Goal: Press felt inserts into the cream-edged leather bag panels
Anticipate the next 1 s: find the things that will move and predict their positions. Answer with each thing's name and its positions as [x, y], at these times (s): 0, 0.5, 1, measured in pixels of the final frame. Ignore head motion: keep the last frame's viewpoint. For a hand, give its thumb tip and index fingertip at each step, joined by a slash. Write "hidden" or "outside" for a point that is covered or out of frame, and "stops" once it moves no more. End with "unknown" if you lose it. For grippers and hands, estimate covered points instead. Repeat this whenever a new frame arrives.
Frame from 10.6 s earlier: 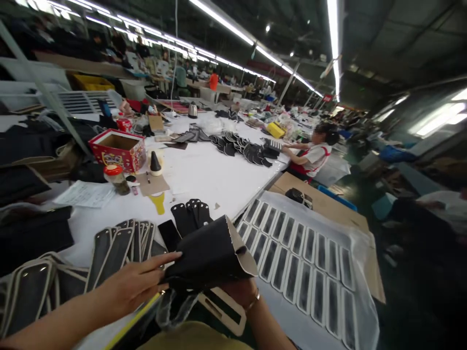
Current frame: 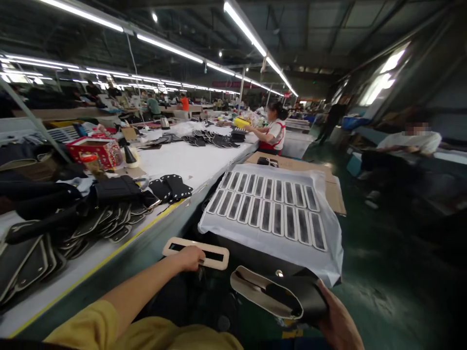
left hand: [197, 272]/[198, 268] [198, 279]/[197, 274] [214, 255]/[227, 280]
right hand: [313, 280]/[309, 280] [318, 289]/[313, 288] [334, 305]/[330, 311]

